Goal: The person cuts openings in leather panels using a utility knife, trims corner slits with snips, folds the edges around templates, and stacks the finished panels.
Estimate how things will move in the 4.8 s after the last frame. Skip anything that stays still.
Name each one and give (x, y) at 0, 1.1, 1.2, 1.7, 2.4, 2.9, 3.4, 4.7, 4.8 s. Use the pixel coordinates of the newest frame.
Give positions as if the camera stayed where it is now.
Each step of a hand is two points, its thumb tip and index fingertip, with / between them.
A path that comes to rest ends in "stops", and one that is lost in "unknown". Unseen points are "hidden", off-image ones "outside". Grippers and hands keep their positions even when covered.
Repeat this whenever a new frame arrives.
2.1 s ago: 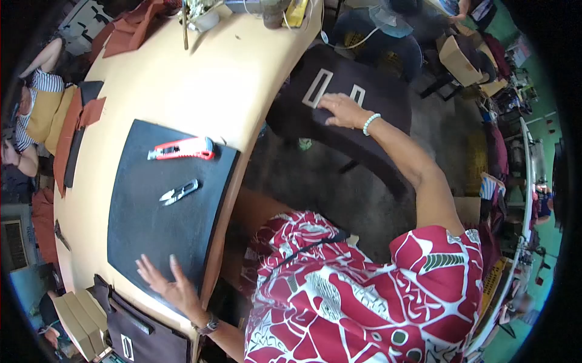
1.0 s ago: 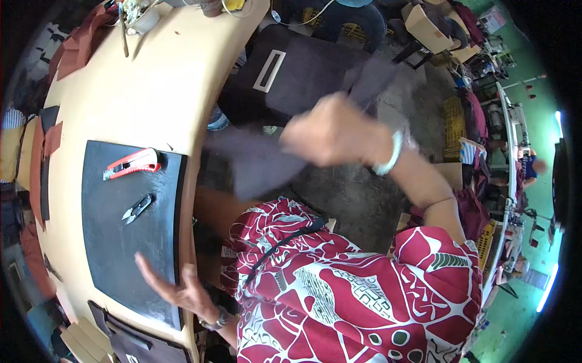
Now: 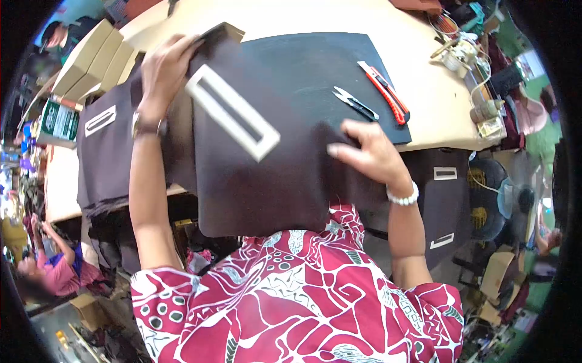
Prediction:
dark brown leather panel with slot template: (259, 150) (231, 134) (233, 134) (242, 125) (228, 117) (213, 117) (211, 117) (217, 118) (218, 118)
red utility knife: (386, 93) (386, 93) (386, 93) (386, 93) (307, 89) (251, 95) (249, 95) (269, 114) (275, 120)
black thread snips: (356, 103) (363, 90) (383, 83) (354, 120) stops
left hand: (194, 48)/(193, 36) (320, 143)/(307, 110) (320, 144)/(309, 111) (345, 159)/(327, 123) (271, 125)/(234, 93) stops
right hand: (333, 151)/(348, 146) (372, 103)/(375, 101) (393, 97)/(393, 97) (368, 126)/(370, 122) (320, 96)/(319, 83) (268, 105)/(257, 86) (270, 108)/(257, 88) (298, 125)/(279, 107) (306, 134)/(287, 114)

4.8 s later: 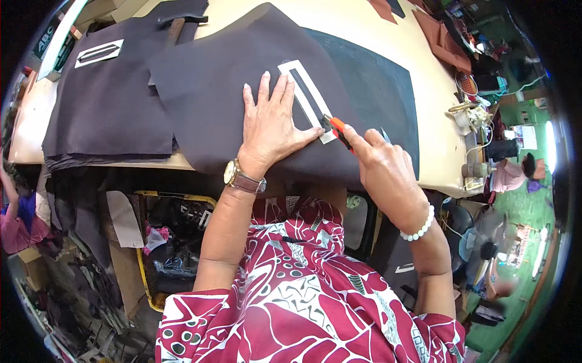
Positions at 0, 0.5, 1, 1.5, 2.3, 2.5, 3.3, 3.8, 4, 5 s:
dark brown leather panel with slot template: (262, 98) (274, 105) (270, 102) (280, 106) (286, 113) (294, 108) (304, 103) (327, 106) (333, 110) (326, 109)
red utility knife: (339, 130) (405, 126) (405, 113) (410, 122) stops
black thread snips: (385, 135) (385, 135) (385, 135) (392, 149) (329, 118) (340, 125) (342, 131) (345, 126) (349, 131) (356, 140)
left hand: (320, 130)/(287, 78) (319, 124)/(287, 65) (216, 79)/(185, 55) (215, 42)/(217, 38) (279, 77)/(272, 78) (287, 79)/(284, 82) (305, 90)/(302, 88) (329, 102)/(326, 90) (336, 109)/(330, 93) (328, 98)/(316, 86)
right hand: (366, 156)/(354, 129) (411, 130)/(407, 121) (413, 121)/(414, 115) (394, 157)/(398, 148) (336, 113)/(319, 107) (350, 122)/(334, 114) (354, 124)/(337, 120) (360, 121)/(350, 126) (363, 121)/(354, 126) (361, 134)/(353, 137)

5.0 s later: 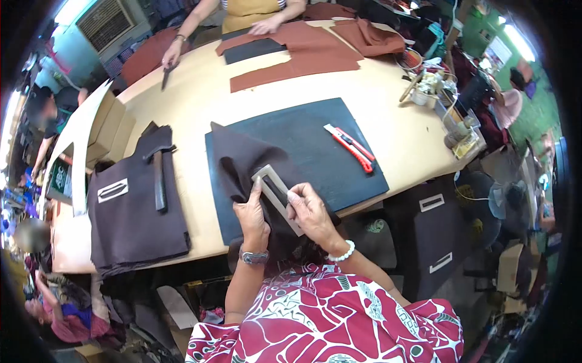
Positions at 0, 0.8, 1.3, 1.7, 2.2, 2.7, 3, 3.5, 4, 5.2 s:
dark brown leather panel with slot template: (264, 186) (268, 177) (271, 169) (277, 173) (282, 175) (275, 172) (270, 171) (264, 189) (254, 203) (218, 264)
black thread snips: (293, 197) (289, 195) (291, 185) (301, 193) (304, 192) (331, 198) (296, 200) (287, 207) (279, 192) (281, 237)
left hand: (259, 179)/(251, 174) (269, 179)/(263, 172) (271, 177)/(263, 167) (279, 183)/(270, 172) (283, 187)/(274, 176) (277, 175)/(268, 163) (277, 189)/(276, 177) (269, 201)/(262, 186) (259, 210)/(255, 197) (253, 265)/(254, 232)
right hand: (290, 193)/(290, 196) (291, 188)/(287, 195) (291, 181)/(292, 184) (299, 183)/(303, 188) (305, 188)/(307, 191) (301, 193)/(309, 181) (294, 194)/(286, 185) (284, 205)/(274, 194) (266, 199)/(264, 194) (265, 242)/(248, 240)

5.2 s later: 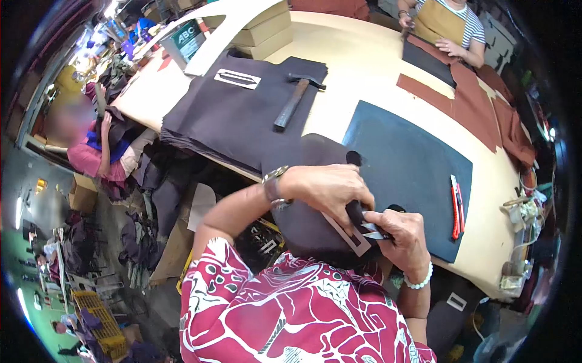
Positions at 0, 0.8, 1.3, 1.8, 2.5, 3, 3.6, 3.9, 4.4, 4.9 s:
dark brown leather panel with slot template: (318, 213) (287, 150) (374, 168) (372, 175) (370, 174) (376, 177) (385, 177) (389, 177) (390, 177) (381, 181)
black thread snips: (377, 232) (417, 204) (398, 208) (399, 205) (394, 203) (392, 212) (402, 213) (405, 213) (405, 212) (434, 214)
left hand: (348, 238)/(367, 211) (309, 132)/(309, 133) (394, 171)/(397, 168) (390, 185)/(393, 181) (392, 174)/(393, 177) (394, 187)/(394, 188) (404, 190)/(405, 194) (407, 190)/(409, 193) (410, 191)/(411, 189) (392, 186)/(391, 173)
right hand: (376, 228)/(368, 216) (425, 203)/(416, 194) (408, 203)/(401, 201) (410, 196)/(404, 197) (403, 196)/(399, 198) (407, 208)/(400, 210) (415, 207)/(412, 209) (417, 208)/(414, 211) (416, 208)/(413, 210) (432, 210)/(439, 203)

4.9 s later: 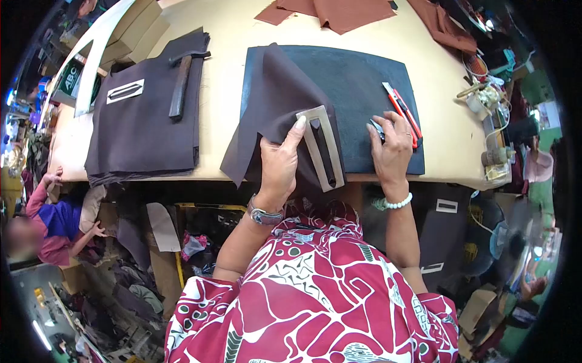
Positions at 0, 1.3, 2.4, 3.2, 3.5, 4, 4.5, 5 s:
dark brown leather panel with slot template: (289, 123) (286, 140) (271, 146) (270, 144) (268, 145) (263, 142) (258, 139) (252, 139)
black thread snips: (378, 131) (390, 142) stops
left hand: (305, 122)/(298, 108) (275, 115)/(275, 103) (304, 145)/(305, 139) (286, 144)/(283, 138) (278, 141)/(273, 135) (266, 143)/(261, 135) (265, 143)/(257, 128) (263, 138)/(246, 120)
right hand: (373, 127)/(378, 117) (340, 163)/(345, 134) (336, 149)/(331, 135) (315, 139)/(321, 110) (310, 140)/(317, 110) (298, 138)/(306, 108) (271, 139)/(275, 106) (259, 118)/(262, 102)

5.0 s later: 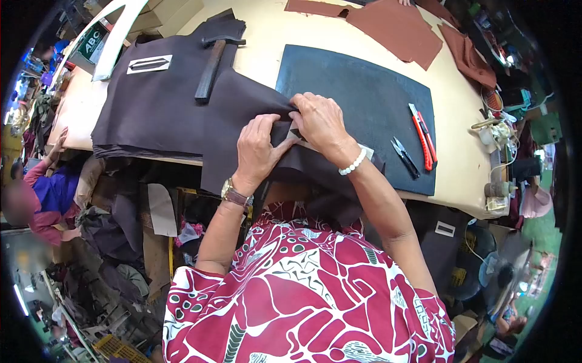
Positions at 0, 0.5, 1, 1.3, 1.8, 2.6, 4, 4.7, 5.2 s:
dark brown leather panel with slot template: (282, 136) (278, 76) (371, 109) (369, 113) (365, 113) (366, 111) (354, 110) stops
left hand: (293, 137)/(279, 116) (318, 107)/(299, 60) (341, 142)/(366, 114) (342, 144)/(366, 123) (338, 148)/(353, 133) (351, 146)/(348, 139) (354, 146)/(357, 143) (340, 149)/(339, 143) (327, 150)/(322, 144)
right hand: (292, 116)/(297, 101) (366, 42)/(380, 24) (453, 145)/(470, 139) (422, 143)/(430, 125) (380, 147)/(383, 134) (375, 149)/(377, 137) (376, 151)/(377, 142) (354, 141)/(365, 120) (350, 142)/(362, 121)

